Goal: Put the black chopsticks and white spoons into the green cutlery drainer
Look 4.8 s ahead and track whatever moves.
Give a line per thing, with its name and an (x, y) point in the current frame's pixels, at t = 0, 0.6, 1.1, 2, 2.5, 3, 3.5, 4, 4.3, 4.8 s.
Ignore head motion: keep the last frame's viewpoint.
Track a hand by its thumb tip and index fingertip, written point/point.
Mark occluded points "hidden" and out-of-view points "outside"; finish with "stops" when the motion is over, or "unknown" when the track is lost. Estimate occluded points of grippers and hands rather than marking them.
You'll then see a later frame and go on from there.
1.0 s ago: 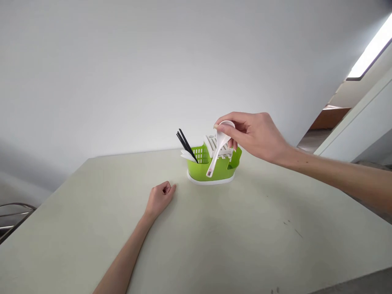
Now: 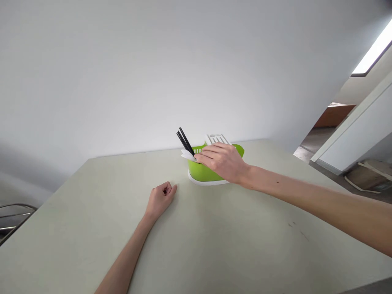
green cutlery drainer: (213, 165) (213, 165) (215, 163) (233, 153) (249, 148) (250, 148) (254, 146) stops
white soup spoon: (199, 158) (251, 143) stops
left hand: (176, 186)/(164, 195) (168, 184)/(156, 193) (155, 181)/(142, 195) (151, 182)/(139, 197) (149, 181)/(139, 196) (146, 173)/(137, 187) (186, 171)/(172, 179) (204, 177)/(188, 181) (205, 179)/(191, 182) (211, 177)/(193, 182)
right hand: (199, 158)/(197, 162) (209, 170)/(195, 156) (216, 168)/(210, 144) (241, 158)/(238, 136) (263, 153)/(257, 131) (269, 152)/(255, 136) (230, 171)/(230, 177) (218, 184)/(218, 190) (217, 186)/(216, 190) (211, 187)/(210, 190)

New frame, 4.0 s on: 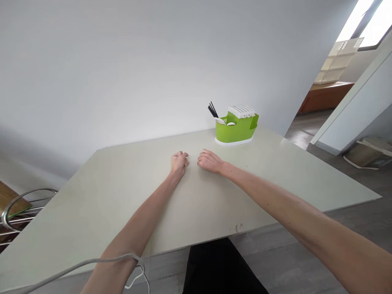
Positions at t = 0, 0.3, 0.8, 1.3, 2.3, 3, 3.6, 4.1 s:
left hand: (189, 155)/(176, 159) (190, 157)/(178, 160) (194, 155)/(180, 160) (194, 159)/(182, 161) (194, 158)/(184, 161) (194, 161)/(181, 163) stops
right hand: (203, 161)/(204, 167) (203, 164)/(202, 168) (197, 165)/(197, 168) (197, 164)/(197, 167) (192, 165)/(195, 169) (194, 167)/(194, 171) (194, 169)/(195, 173) (195, 168)/(197, 170)

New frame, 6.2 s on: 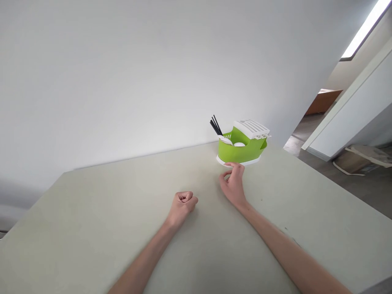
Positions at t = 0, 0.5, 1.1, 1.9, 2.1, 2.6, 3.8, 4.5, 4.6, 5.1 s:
green cutlery drainer: (242, 145) (242, 145) (242, 147) (235, 152) (231, 153) (214, 161) (197, 174) (195, 178) stops
left hand: (198, 201)/(181, 202) (198, 204)/(183, 204) (199, 206)/(185, 205) (202, 208)/(187, 207) (202, 207)/(187, 206) (204, 207)/(189, 207) (206, 209)/(194, 207) (158, 192)/(150, 201) (145, 179)/(142, 183) (139, 152)/(136, 156)
right hand: (223, 176)/(225, 166) (254, 166)/(264, 154) (245, 165)/(260, 149) (244, 169)/(247, 160) (241, 170)/(243, 162) (228, 176)/(227, 170) (229, 170)/(228, 163) (222, 171)/(218, 164) (222, 170)/(218, 165) (222, 170)/(217, 167)

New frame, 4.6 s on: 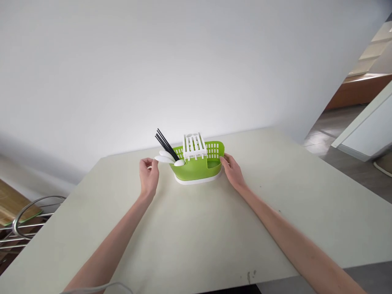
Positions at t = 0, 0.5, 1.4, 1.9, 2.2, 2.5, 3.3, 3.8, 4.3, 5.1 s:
bundle of black chopsticks: (167, 145) (167, 145) (168, 144) (146, 124) (127, 142) (113, 159) (126, 198) (117, 197) (116, 197) (105, 226)
left hand: (156, 161)/(154, 163) (151, 138)/(150, 142) (167, 130)/(168, 134) (119, 108)/(123, 110) (94, 125)/(100, 128) (80, 140)/(87, 144) (117, 185)/(119, 190) (108, 183)/(110, 188) (106, 183)/(108, 185) (121, 194)/(123, 197)

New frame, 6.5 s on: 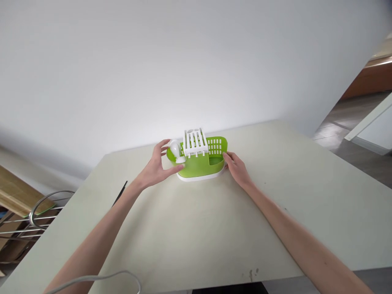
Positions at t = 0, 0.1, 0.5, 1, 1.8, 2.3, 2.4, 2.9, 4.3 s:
white soup spoon: (181, 160) (181, 160) (179, 157) (178, 153) (154, 151) (115, 212) (113, 222) (123, 224) (130, 227)
white soup spoon: (175, 149) (175, 149) (176, 147) (174, 148) (144, 131) (130, 190) (131, 202) (141, 204) (145, 209)
white soup spoon: (177, 144) (177, 144) (177, 144) (177, 144) (177, 144) (177, 144) (177, 144) (177, 144) (153, 140)
left hand: (181, 166)/(172, 141) (185, 168)/(175, 138) (180, 155)/(180, 148) (179, 148)/(176, 149) (132, 129)/(133, 141) (128, 176)/(115, 186) (134, 186)/(117, 194) (145, 191)/(133, 199) (141, 133)/(136, 133)

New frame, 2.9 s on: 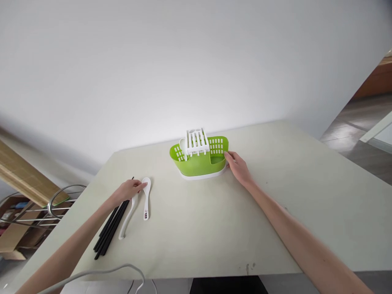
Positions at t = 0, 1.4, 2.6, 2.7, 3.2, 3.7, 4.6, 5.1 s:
green cutlery drainer: (200, 157) (200, 157) (200, 157) (200, 157) (200, 157) (165, 152) (144, 152) (144, 152)
white soup spoon: (130, 214) (136, 205) stops
white soup spoon: (183, 145) (158, 138) (159, 194) stops
left hand: (150, 186)/(139, 193) (147, 131)/(143, 131) (160, 157)/(160, 150) (171, 150)/(171, 139) (203, 156)/(203, 142) (163, 147)/(160, 138) (203, 169)/(203, 157) (223, 177)/(223, 166)
right hand: (226, 153)/(223, 153) (225, 152)/(222, 152) (226, 153)/(223, 154) (226, 153)/(223, 153) (224, 154)/(221, 153) (221, 160)/(219, 156) (221, 164)/(218, 159) (222, 168)/(216, 163)

